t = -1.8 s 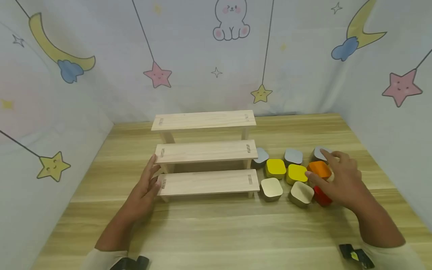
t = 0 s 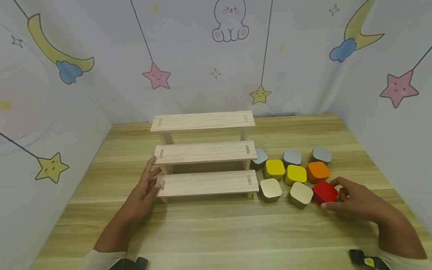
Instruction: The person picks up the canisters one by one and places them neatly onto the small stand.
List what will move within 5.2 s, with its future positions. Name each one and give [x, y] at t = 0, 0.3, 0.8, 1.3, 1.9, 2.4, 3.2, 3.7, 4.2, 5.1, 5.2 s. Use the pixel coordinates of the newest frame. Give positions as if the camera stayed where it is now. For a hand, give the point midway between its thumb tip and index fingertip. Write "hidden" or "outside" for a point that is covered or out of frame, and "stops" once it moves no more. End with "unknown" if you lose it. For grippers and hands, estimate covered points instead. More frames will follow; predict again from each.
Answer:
red square canister: [325, 194] [325, 193] [327, 193] [331, 191] [329, 180] [309, 167] [280, 145] [254, 124] [216, 119] [169, 115] [168, 114]
right hand: [318, 195] [317, 195] [320, 196] [323, 193] [321, 183] [304, 169] [277, 146] [252, 126] [214, 121] [170, 117] [170, 116]

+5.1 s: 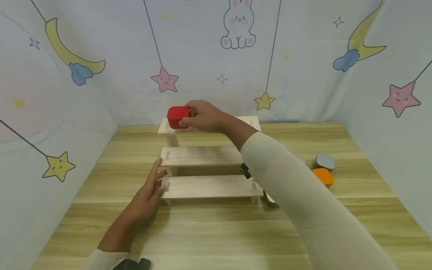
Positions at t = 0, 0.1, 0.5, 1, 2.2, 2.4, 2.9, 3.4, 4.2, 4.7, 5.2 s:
right hand: [179, 119] [178, 119] [177, 120] [175, 122] [186, 122] [196, 124] [223, 142] [254, 158] [293, 177] [307, 192] [304, 200]

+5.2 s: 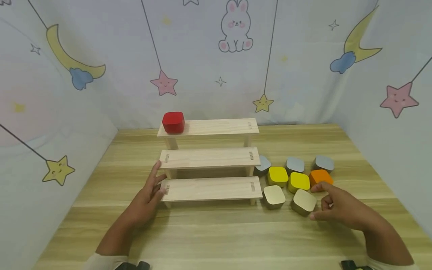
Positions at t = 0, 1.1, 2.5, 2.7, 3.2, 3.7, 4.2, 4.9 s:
gold square canister: [303, 202] [303, 202] [308, 201] [308, 195] [306, 189] [302, 180] [289, 161] [265, 131]
right hand: [303, 201] [299, 205] [307, 200] [309, 199] [305, 189] [300, 178] [289, 159] [262, 134]

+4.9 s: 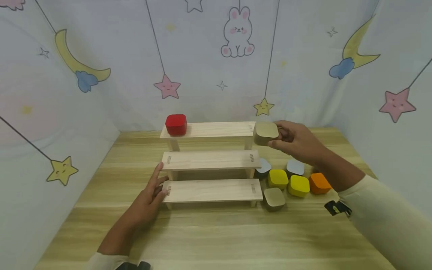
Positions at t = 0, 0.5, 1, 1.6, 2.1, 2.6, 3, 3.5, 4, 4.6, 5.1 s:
gold square canister: [266, 133] [240, 122] [224, 119] [211, 122] [207, 123] stops
right hand: [263, 136] [237, 123] [222, 123] [211, 122] [207, 124] [207, 123] [207, 123] [211, 123] [225, 121] [242, 140] [259, 167]

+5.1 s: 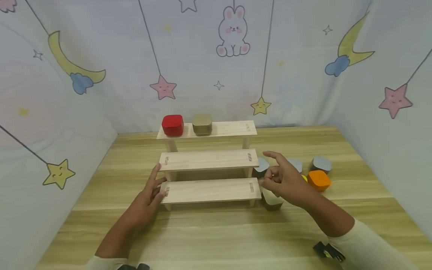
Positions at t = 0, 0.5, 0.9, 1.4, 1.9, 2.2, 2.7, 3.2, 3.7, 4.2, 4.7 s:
gold square canister: [271, 200] [271, 200] [271, 200] [271, 200] [271, 200] [271, 200] [273, 198] [274, 198] [275, 197] [278, 188] [279, 171]
right hand: [256, 166] [267, 180] [272, 186] [272, 193] [271, 195] [271, 195] [270, 194] [271, 196] [273, 194] [278, 185] [276, 168]

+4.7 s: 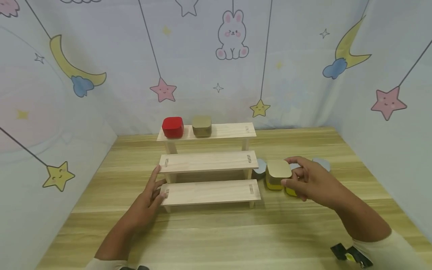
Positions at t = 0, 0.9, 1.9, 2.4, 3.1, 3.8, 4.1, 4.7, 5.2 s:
gold square canister: [278, 172] [258, 135] [239, 125] stops
right hand: [276, 169] [256, 134] [238, 123] [237, 123] [239, 123] [257, 122] [270, 129] [287, 146] [302, 159]

